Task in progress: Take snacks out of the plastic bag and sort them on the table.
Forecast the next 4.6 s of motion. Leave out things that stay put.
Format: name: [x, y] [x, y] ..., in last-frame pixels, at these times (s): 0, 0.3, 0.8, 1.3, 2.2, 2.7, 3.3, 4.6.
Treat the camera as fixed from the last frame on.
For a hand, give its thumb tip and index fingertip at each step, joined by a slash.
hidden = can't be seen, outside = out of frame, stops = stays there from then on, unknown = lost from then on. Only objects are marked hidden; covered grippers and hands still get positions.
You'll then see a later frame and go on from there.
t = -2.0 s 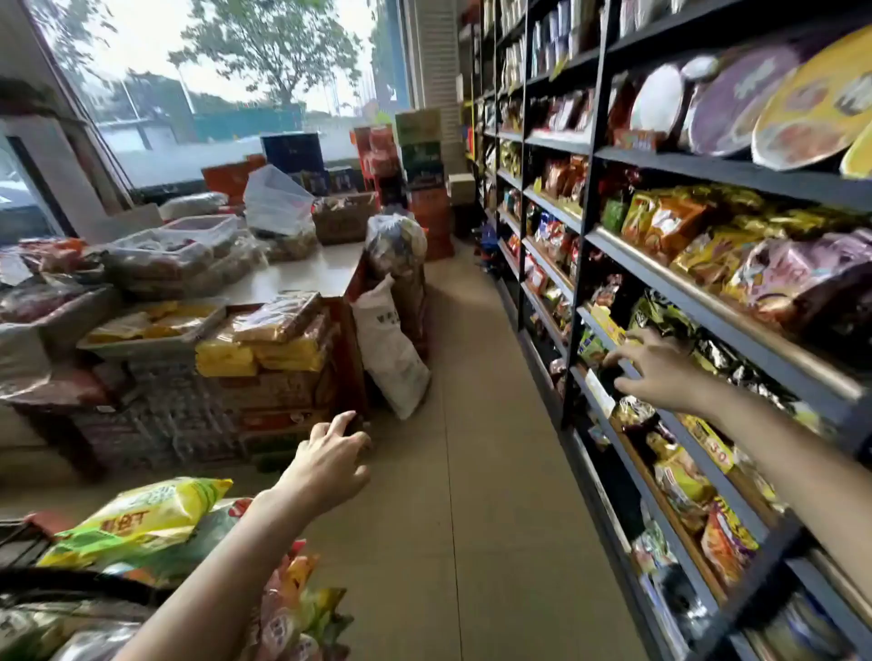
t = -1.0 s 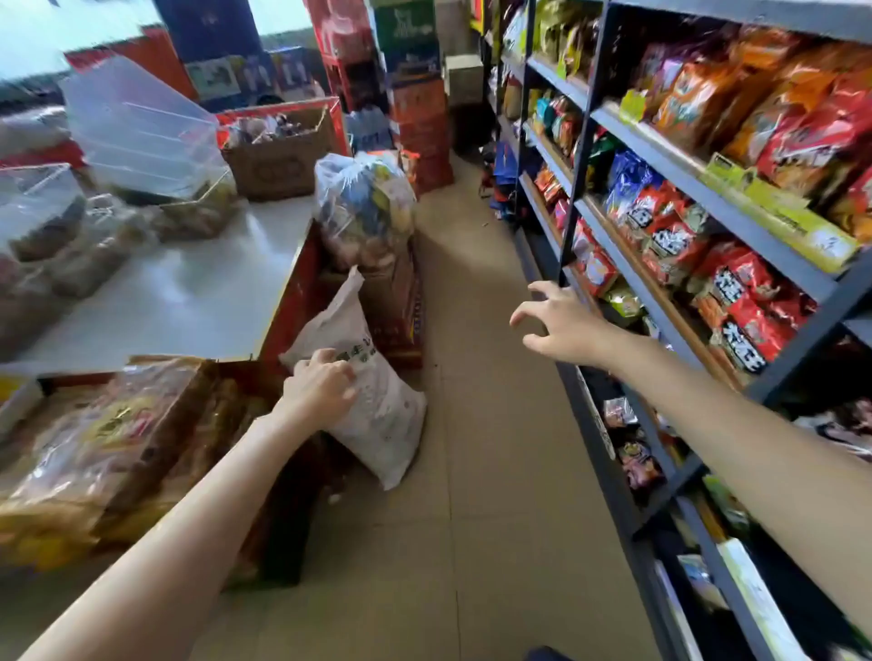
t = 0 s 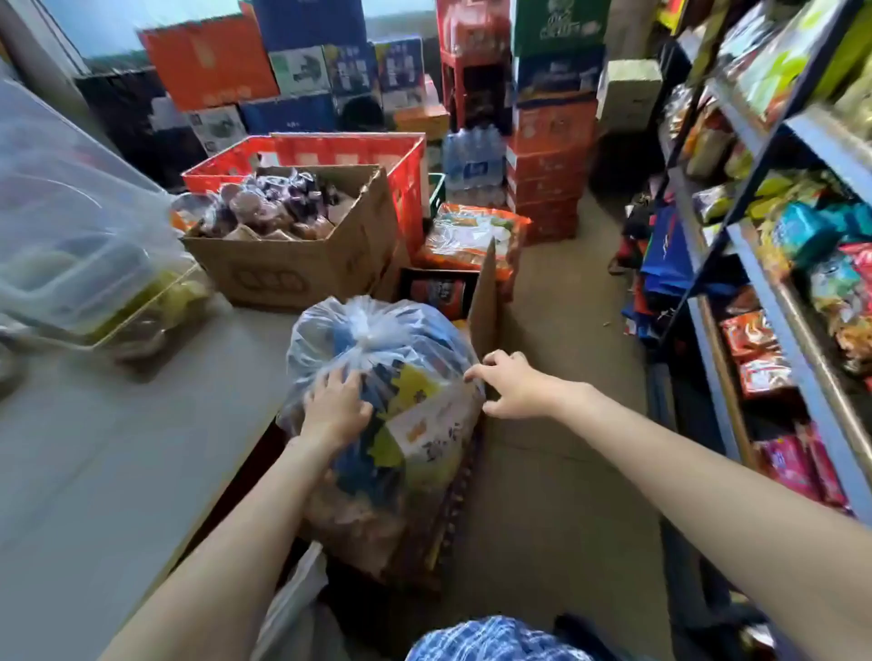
large clear plastic bag: [381, 409] [387, 391] [393, 400] [394, 395] [390, 392] [389, 396] [393, 403] [390, 386]
left hand: [362, 402]/[356, 374] [365, 329]/[344, 316] [358, 329]/[345, 333] [359, 319]/[345, 331] [343, 321]/[336, 330] [323, 352]/[320, 356] [333, 315]/[329, 317] [327, 388]/[296, 403]
right hand: [480, 399]/[462, 371] [429, 297]/[406, 287] [373, 320]/[343, 327] [351, 317]/[342, 329] [354, 285]/[348, 279] [343, 272]/[333, 279] [357, 298]/[340, 321] [438, 313]/[453, 321]

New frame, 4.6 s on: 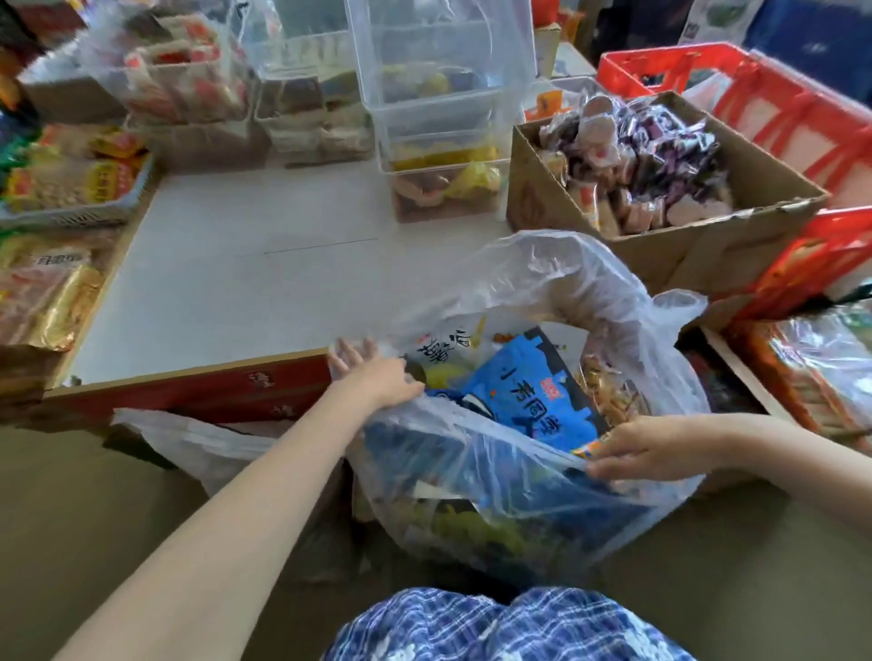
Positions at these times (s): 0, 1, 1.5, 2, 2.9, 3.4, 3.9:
blue cartoon snack packet: [525, 395] [516, 318] [380, 227] [341, 231] [338, 193] stops
green and white chip packet: hidden [515, 376] [515, 376] [515, 376] [515, 376] [515, 376] [475, 348]
left hand: [425, 387]/[405, 364] [474, 353]/[467, 301] [333, 237]/[348, 238] [293, 236]/[294, 223] [318, 257]/[329, 245] [428, 428]/[424, 367] [456, 361]/[446, 325]
right hand: [579, 475]/[596, 497] [504, 253]/[495, 246] [450, 176]/[473, 151] [359, 233]/[364, 225] [402, 203]/[391, 202] [516, 380]/[470, 325] [469, 285]/[470, 282]

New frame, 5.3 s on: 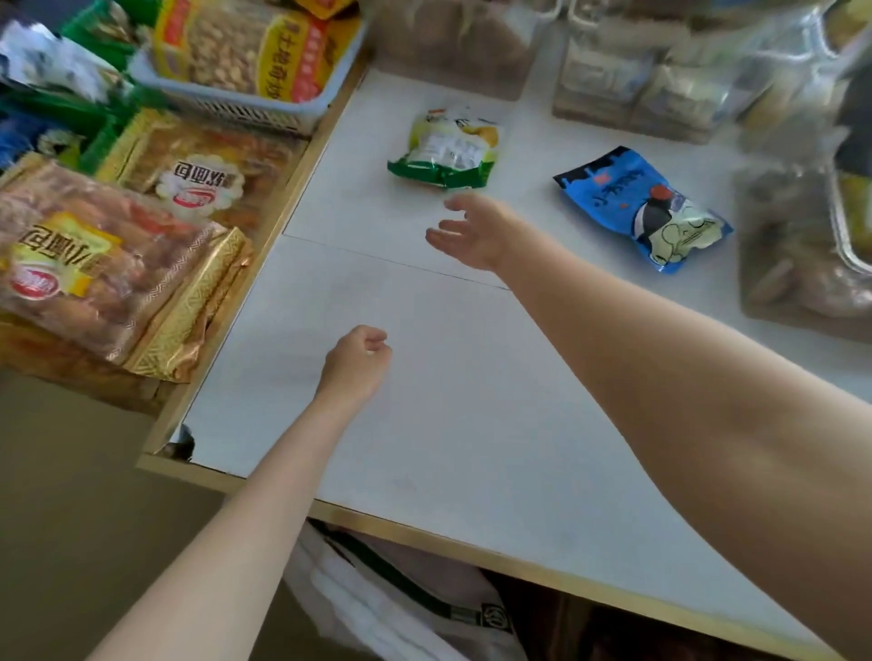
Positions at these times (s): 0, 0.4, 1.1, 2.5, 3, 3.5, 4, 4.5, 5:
orange and white chip packet: outside outside outside [693, 412] [462, 198] [410, 118] stops
left hand: [382, 347]/[384, 334] [447, 386]/[453, 367] outside [684, 476]/[686, 489] [389, 281]/[389, 271] [398, 323]/[393, 308] [661, 541]/[675, 505] outside outside
right hand: [443, 208]/[447, 213] [603, 313]/[586, 312] outside [809, 547]/[789, 448] [475, 244]/[489, 204] [477, 188]/[475, 176] outside/[859, 479] outside unknown

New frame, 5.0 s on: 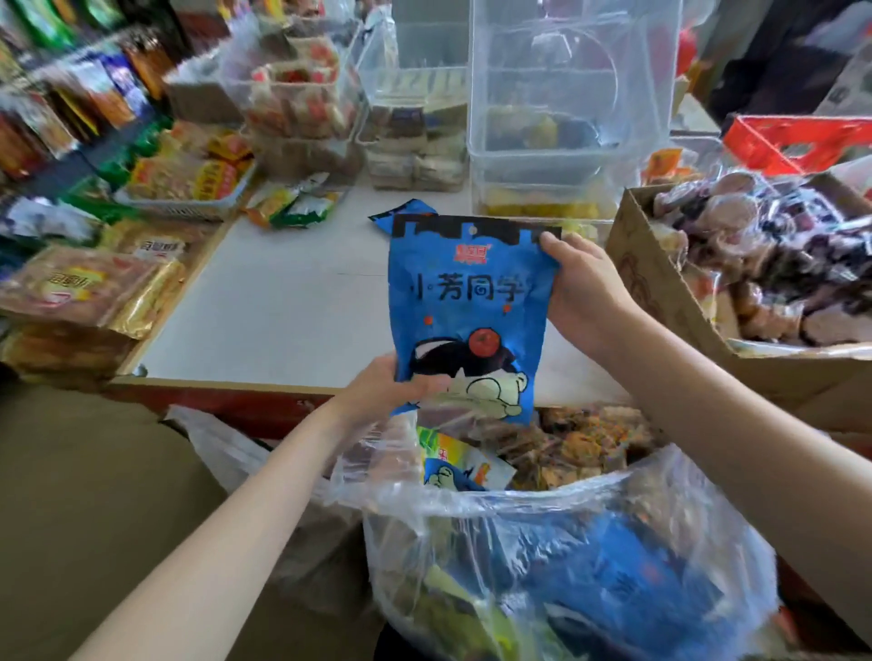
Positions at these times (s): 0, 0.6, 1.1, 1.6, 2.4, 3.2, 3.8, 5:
large clear plastic bag: [565, 545] [565, 545] [565, 545] [565, 545] [565, 545] [565, 545] [565, 545] [573, 528]
blue cartoon snack packet: [466, 316] [392, 260] [431, 210] [440, 210] [440, 210] [440, 210] hidden hidden
blue cartoon snack packet: [447, 477] [447, 477] [447, 477] [447, 477] [481, 366] [377, 230] [428, 194] [444, 197]
left hand: [451, 381]/[453, 354] [344, 270]/[345, 266] [331, 296]/[337, 293] [396, 342]/[410, 332] [439, 386]/[406, 343] [374, 240]/[373, 233] [332, 295]/[340, 285] [494, 527]/[484, 469]
right hand: [534, 237]/[528, 242] [408, 270]/[406, 254] [428, 214]/[430, 220] [491, 300]/[475, 293] [486, 323]/[488, 322] [391, 241]/[393, 241] [433, 215]/[433, 215] [558, 480]/[529, 424]

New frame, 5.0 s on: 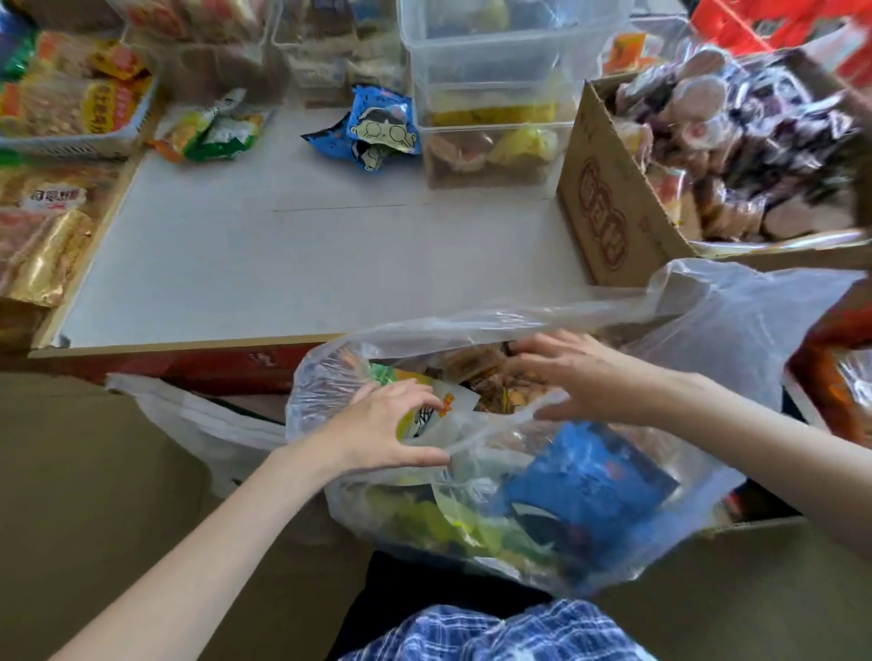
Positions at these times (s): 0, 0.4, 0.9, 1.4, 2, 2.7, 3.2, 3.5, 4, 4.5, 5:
large clear plastic bag: [545, 443] [546, 439] [535, 469] [522, 459] [522, 459] [522, 459] [522, 459] [551, 480] [529, 476] stops
blue cartoon snack packet: [579, 484] [579, 484] [579, 484] [581, 427] [412, 231] [359, 99] [386, 138] stops
blue cartoon snack packet: hidden hidden [608, 486] [608, 486] [608, 486] [608, 486] [608, 486] [608, 486] [537, 413] [373, 232] [313, 160]
left hand: [461, 461]/[450, 404] [516, 484]/[473, 529] [592, 508]/[577, 505] [571, 460]/[576, 436] [387, 261]/[402, 257] [246, 198]/[257, 185] [336, 232]/[352, 222] [428, 376]/[431, 381] [472, 401]/[456, 358] [330, 249]/[344, 241] [251, 190]/[247, 176]
right hand: [525, 405]/[493, 353] [692, 469]/[675, 435] [725, 569]/[727, 495] [633, 352]/[627, 351] [465, 264]/[474, 225] [365, 129]/[379, 127] [460, 194]/[449, 195] [541, 381]/[516, 377] [507, 331]/[500, 330] [452, 240]/[473, 205] [343, 168]/[346, 169]

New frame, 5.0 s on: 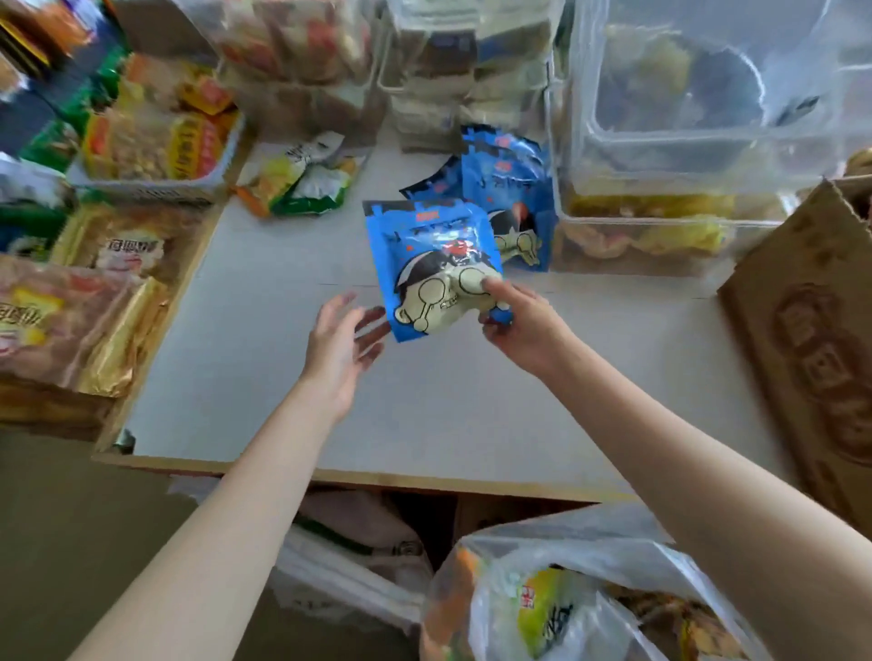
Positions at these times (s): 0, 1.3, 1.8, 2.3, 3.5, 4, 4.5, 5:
large clear plastic bag: [586, 593] [586, 593] [619, 596] [653, 616] outside hidden hidden hidden
blue cartoon snack packet: [436, 268] [412, 224] stops
orange and white chip packet: [552, 609] [552, 609] [552, 609] [535, 617] [517, 376] [314, 277] [280, 222] [268, 227]
left hand: [361, 311]/[357, 291] [557, 578]/[583, 551] outside outside/[505, 605] [471, 396]/[471, 405] [279, 290]/[285, 287] [265, 319]/[268, 306] [269, 312]/[271, 309]
right hand: [477, 287]/[481, 287] [706, 530]/[686, 496] [653, 652]/[619, 604] [590, 653]/[567, 581] [632, 296]/[675, 215] [366, 291]/[368, 284] [328, 233]/[322, 227] [327, 253]/[327, 238]

